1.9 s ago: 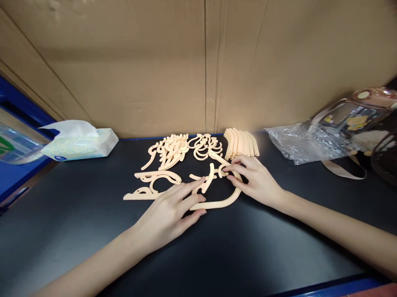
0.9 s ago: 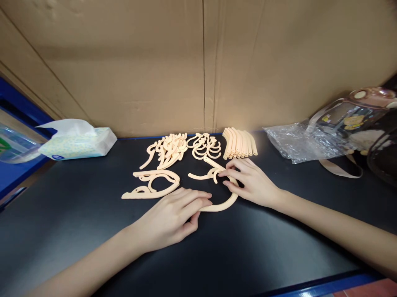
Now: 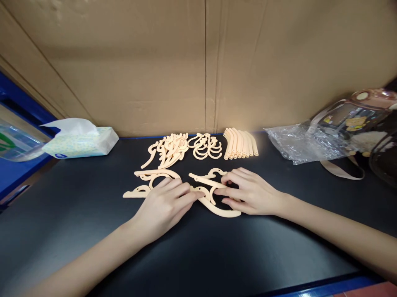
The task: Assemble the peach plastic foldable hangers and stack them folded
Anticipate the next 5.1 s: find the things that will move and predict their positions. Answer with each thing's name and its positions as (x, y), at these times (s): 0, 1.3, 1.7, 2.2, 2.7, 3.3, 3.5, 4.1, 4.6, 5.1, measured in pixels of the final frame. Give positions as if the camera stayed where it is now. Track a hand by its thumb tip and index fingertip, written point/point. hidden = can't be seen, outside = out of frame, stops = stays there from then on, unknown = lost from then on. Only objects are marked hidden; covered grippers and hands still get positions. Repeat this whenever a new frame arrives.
peach foldable hanger: (210, 194) (203, 207) (203, 205) (205, 190) (206, 186) (207, 186) (208, 186) (210, 185) stops
peach hanger end piece with small clip: (210, 174) (207, 176) (221, 179) (245, 174) (243, 180) (260, 182) (252, 167) (240, 180) (240, 187) (239, 192)
left hand: (194, 197)/(203, 195) (195, 200)/(207, 195) (195, 198)/(209, 193) (201, 185)/(207, 188) (202, 179)/(208, 180) (222, 212)/(222, 201) (221, 210)/(219, 202) (219, 201)/(217, 201) (219, 198)/(217, 198) (218, 200)/(216, 203)
right hand: (224, 200)/(216, 193) (228, 184)/(220, 182) (235, 174)/(228, 172) (266, 171)/(261, 176) (259, 170)/(253, 178) (248, 153)/(247, 156) (242, 168)/(238, 168) (239, 182)/(235, 184) (235, 192)/(238, 197) (236, 196)/(242, 198)

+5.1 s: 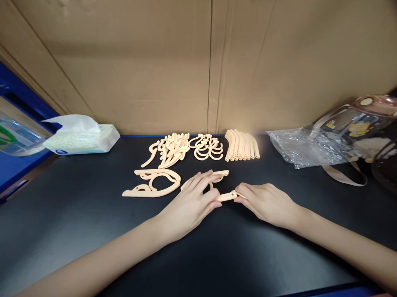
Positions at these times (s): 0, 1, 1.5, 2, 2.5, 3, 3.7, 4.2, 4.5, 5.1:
peach foldable hanger: (212, 186) (213, 189) (213, 190) (211, 194) (213, 199) (209, 212) (213, 204) (218, 202) (219, 201) (222, 197)
peach hanger end piece with small clip: (240, 194) hidden hidden (248, 206) (238, 203) (227, 229) (224, 218) (224, 201) (225, 201) (218, 202)
left hand: (218, 202)/(216, 205) (220, 204)/(217, 206) (219, 204)/(217, 207) (224, 212)/(220, 192) (226, 228)/(221, 183) (227, 239)/(216, 176) (213, 198)/(217, 180) (207, 198)/(221, 188) (198, 192)/(220, 183) (212, 209)/(225, 179)
right hand: (237, 199)/(242, 201) (237, 199)/(243, 201) (237, 199)/(243, 200) (248, 209)/(247, 213) (248, 216)/(244, 221) (244, 250)/(233, 239) (241, 233)/(221, 225) (244, 196)/(226, 197) (239, 193)/(231, 190) (232, 222)/(222, 178)

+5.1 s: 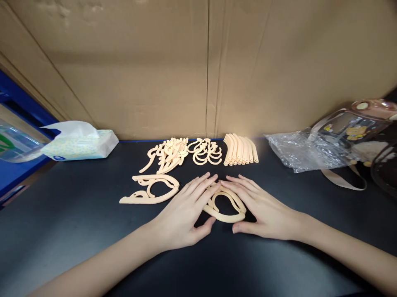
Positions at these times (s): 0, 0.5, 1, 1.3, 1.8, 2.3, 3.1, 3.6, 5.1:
peach foldable hanger: (221, 204) (217, 205) (218, 205) (219, 207) (219, 206) (183, 183) (154, 187) stops
peach hanger end piece with small clip: (216, 209) (210, 210) (213, 212) (214, 213) (213, 212) (177, 190) (145, 192) stops
left hand: (211, 216)/(223, 186) (215, 222)/(221, 184) (218, 223)/(223, 187) (225, 235)/(224, 187) (223, 232)/(224, 187) (184, 201)/(191, 167) (143, 197)/(163, 171) (146, 197)/(165, 171) (135, 191)/(148, 159)
right hand: (232, 230)/(221, 184) (233, 219)/(223, 184) (236, 198)/(239, 205) (237, 200)/(249, 210) (236, 202)/(246, 209) (239, 193)/(232, 189) (237, 199)/(228, 186) stops

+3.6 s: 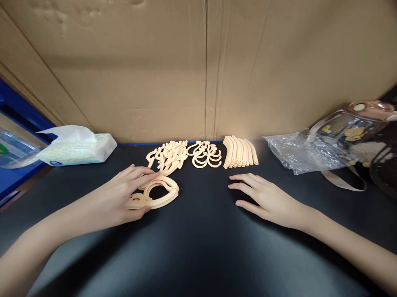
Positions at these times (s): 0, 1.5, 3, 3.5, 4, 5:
pair of curved peach hanger arms: (252, 151) (252, 151) (252, 151) (252, 151) (252, 151) (262, 142)
left hand: (145, 202)/(164, 175) (134, 196)/(147, 164) unknown
right hand: (238, 203)/(229, 190) (239, 203)/(229, 190) (239, 203)/(230, 190) (239, 203)/(230, 190) (260, 166)/(253, 165) (273, 154)/(278, 155)

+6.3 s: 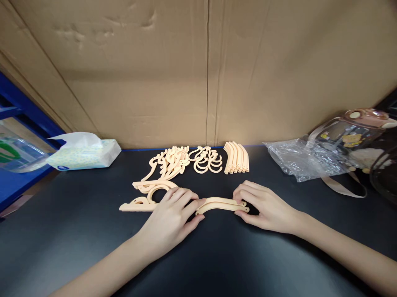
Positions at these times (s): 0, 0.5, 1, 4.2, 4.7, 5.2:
pair of curved peach hanger arms: (221, 204) (221, 210) (222, 221) (222, 226) stops
peach plastic hanger hook: hidden hidden hidden hidden (217, 154) (235, 191)
left hand: (201, 213)/(206, 203) (200, 218)/(211, 211) (198, 236)/(216, 220) unknown
right hand: (239, 211)/(242, 209) (238, 220)/(239, 212) (238, 236)/(232, 218) (214, 155)/(214, 155) (217, 151)/(214, 152) (240, 174)/(230, 173)

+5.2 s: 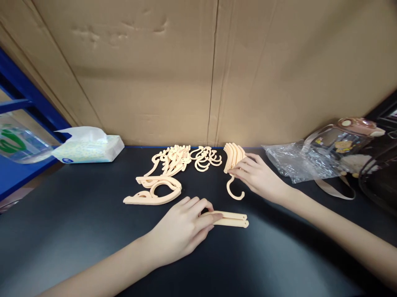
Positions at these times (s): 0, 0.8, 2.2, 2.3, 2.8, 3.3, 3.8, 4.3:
pair of peach hanger end pieces: (156, 163) (156, 163) hidden hidden (155, 163) (152, 165) (152, 155) (218, 178)
left hand: (209, 223)/(223, 218) (210, 223)/(224, 218) (176, 161)/(176, 159) (165, 151)/(164, 152) (165, 156)/(156, 158) (161, 157)/(155, 162) (155, 144)/(155, 144) (215, 181)/(217, 183)
right hand: (239, 173)/(229, 172) (240, 181)/(229, 180) (242, 181)/(231, 176) (241, 182)/(231, 177) stops

